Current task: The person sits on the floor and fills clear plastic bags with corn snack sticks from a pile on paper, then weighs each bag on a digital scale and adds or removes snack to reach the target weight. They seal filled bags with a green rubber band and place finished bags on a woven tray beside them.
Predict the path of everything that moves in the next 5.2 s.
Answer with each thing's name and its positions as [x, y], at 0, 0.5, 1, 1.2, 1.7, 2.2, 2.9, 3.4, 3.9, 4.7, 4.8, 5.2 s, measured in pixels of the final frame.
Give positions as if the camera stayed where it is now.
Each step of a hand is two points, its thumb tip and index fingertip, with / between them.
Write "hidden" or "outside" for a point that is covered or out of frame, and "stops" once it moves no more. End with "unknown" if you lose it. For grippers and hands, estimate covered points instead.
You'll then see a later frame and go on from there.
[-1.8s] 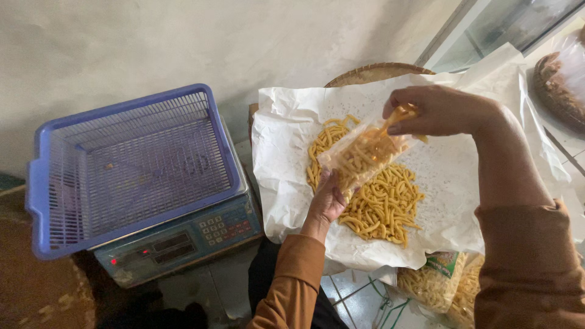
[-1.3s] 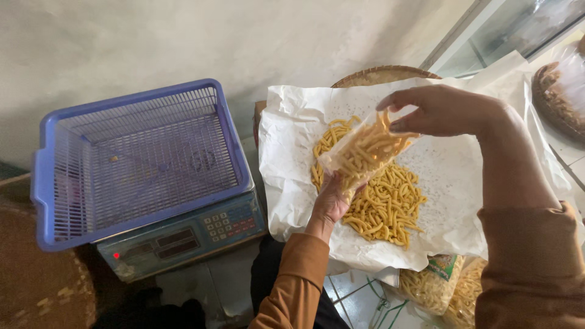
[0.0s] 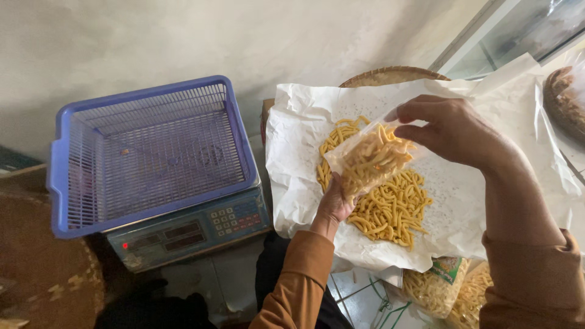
small clear bag of snack sticks: [368, 159] [351, 167] [237, 222] [120, 200] [103, 218] [108, 216] [108, 216] [112, 204] outside outside outside outside
left hand: [334, 171]/[355, 159] [305, 206]/[327, 170] outside/[218, 327] outside outside outside outside outside unknown
right hand: [398, 132]/[395, 116] [395, 197]/[397, 174] outside/[167, 310] outside [9, 315]/outside [175, 252]/[159, 238] [236, 306]/[237, 301] outside outside outside outside outside

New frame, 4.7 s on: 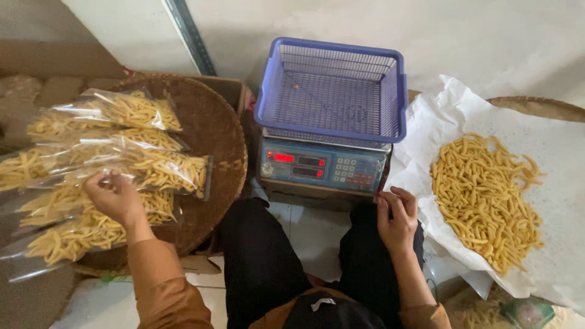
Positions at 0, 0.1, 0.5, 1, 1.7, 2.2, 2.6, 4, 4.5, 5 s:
large snack bag with green label: [498, 313] [498, 313] [498, 313] [498, 313] [498, 313] [498, 313] [498, 313] outside outside outside
left hand: [112, 167]/[101, 169] [116, 175]/[99, 173] [119, 191]/[102, 186] [306, 192]/[306, 193] outside [526, 313]/[533, 311] [532, 313]/[537, 310] [534, 325]/[543, 322] outside outside
right hand: [383, 199]/[384, 194] [385, 200]/[386, 194] [409, 212]/[413, 208] outside outside [515, 324]/outside [519, 324]/[518, 328] outside outside outside

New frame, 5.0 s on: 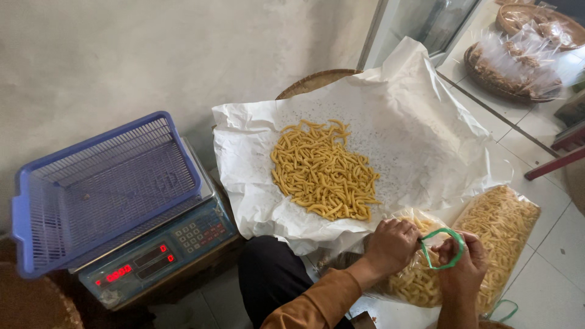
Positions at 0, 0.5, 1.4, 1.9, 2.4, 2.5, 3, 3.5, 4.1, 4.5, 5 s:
large snack bag with green label: [413, 260] [407, 261] [401, 276] [396, 269] [397, 267] [396, 266] [393, 266] [395, 265] [397, 267] [404, 267] [405, 269]
green plastic loop tie: [441, 249] [419, 273] [426, 293] [405, 202] [403, 212] [399, 224] [407, 236] [423, 267] [408, 217] [467, 265] [460, 279]
left hand: [419, 244]/[416, 236] [410, 252]/[412, 245] [437, 280]/[438, 271] [409, 240]/[409, 232] [413, 246]/[410, 237] [413, 247]/[411, 236] [406, 246]/[410, 238] [410, 252]/[410, 243] [409, 249]/[412, 236] [407, 254]/[413, 241] [415, 250]/[411, 244]
right hand: [461, 238]/[454, 237] [428, 261]/[438, 231] [447, 274]/[453, 262] [434, 235]/[433, 234] [431, 237]/[430, 238] [430, 238]/[429, 238] [431, 236]/[432, 235] [426, 234]/[428, 233] [414, 263]/[426, 241] [530, 280]/[508, 287] [525, 311]/[527, 305]

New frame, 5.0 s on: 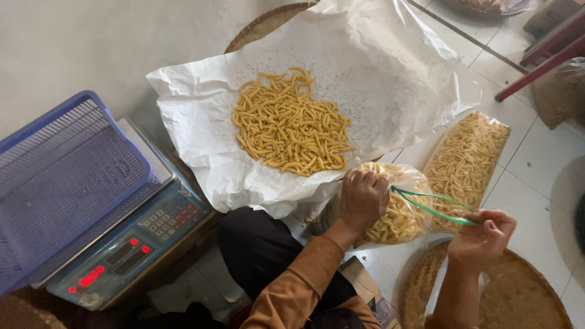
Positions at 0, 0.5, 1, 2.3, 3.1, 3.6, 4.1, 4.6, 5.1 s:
large snack bag with green label: [386, 205] [382, 204] [379, 207] [380, 200] [386, 217] [392, 215] [395, 212] [392, 207] [391, 203]
green plastic loop tie: [434, 206] [393, 210] [394, 209] [395, 226] [440, 165] [433, 166] [411, 148] [453, 161] [403, 242]
left hand: [388, 189]/[383, 184] [389, 191]/[384, 186] [382, 193]/[384, 188] [389, 191]/[386, 183] [403, 204]/[393, 193] [393, 207]/[401, 205] [398, 206]/[402, 200] [398, 197]/[394, 187] [395, 197]/[396, 187]
right hand: [492, 225]/[494, 219] [395, 193]/[397, 184] [396, 190]/[400, 180] [396, 224]/[396, 190] [492, 142]/[498, 127] [475, 138]/[478, 126] [413, 201]/[416, 187] [412, 198]/[412, 193] [410, 200]/[416, 199]

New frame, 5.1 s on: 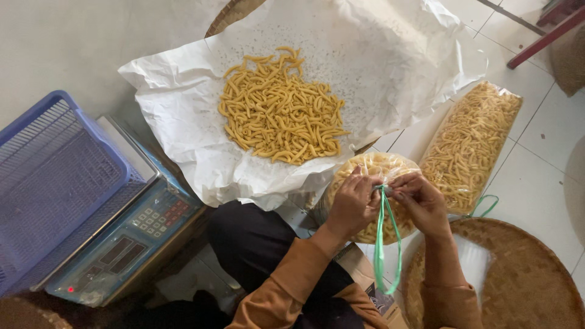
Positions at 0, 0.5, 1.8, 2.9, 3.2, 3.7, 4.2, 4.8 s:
green plastic loop tie: [388, 240] [371, 246] [437, 168] [437, 147] [422, 168] [415, 175] [420, 170] [418, 175]
left hand: [378, 193]/[379, 183] [379, 195]/[373, 188] [379, 199]/[369, 188] [380, 194]/[368, 183] [371, 194]/[358, 188] [364, 191]/[353, 186] [368, 193]/[371, 167] [376, 198]/[377, 179]
right hand: [396, 194]/[402, 194] [395, 202]/[388, 188] [440, 166]/[429, 174] [384, 191]/[383, 182] [384, 189]/[383, 181] [383, 186]/[380, 180] [379, 197]/[385, 184] [384, 197]/[400, 174]

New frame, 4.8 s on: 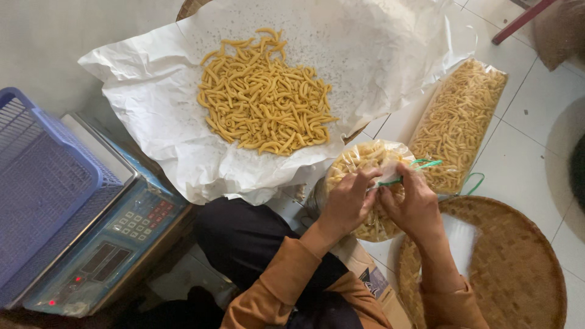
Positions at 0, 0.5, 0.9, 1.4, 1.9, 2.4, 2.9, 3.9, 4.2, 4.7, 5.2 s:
large snack bag with green label: [369, 191] [367, 191] [368, 189] [367, 191] [359, 191] [362, 187] [361, 192] [358, 195] stops
green plastic loop tie: [419, 165] [410, 158] [409, 157] [410, 157] [388, 187] [397, 185] [372, 184] [381, 194] [380, 193] stops
left hand: [376, 191]/[377, 171] [369, 189]/[361, 175] [371, 187]/[365, 176] [369, 190]/[367, 182] [361, 188]/[353, 178] [364, 183]/[360, 171] [368, 188]/[365, 178] [363, 192]/[352, 179] [365, 195]/[354, 179] [361, 191]/[350, 179] [357, 182]/[344, 173]
right hand: [384, 189]/[400, 165] [381, 185]/[390, 166] [378, 183]/[380, 175] [377, 185]/[381, 181] [391, 177]/[391, 164] [377, 187]/[383, 169] [382, 186]/[382, 180] [372, 196]/[369, 182] [375, 200]/[366, 188] [370, 197]/[368, 189] [372, 199]/[381, 192]

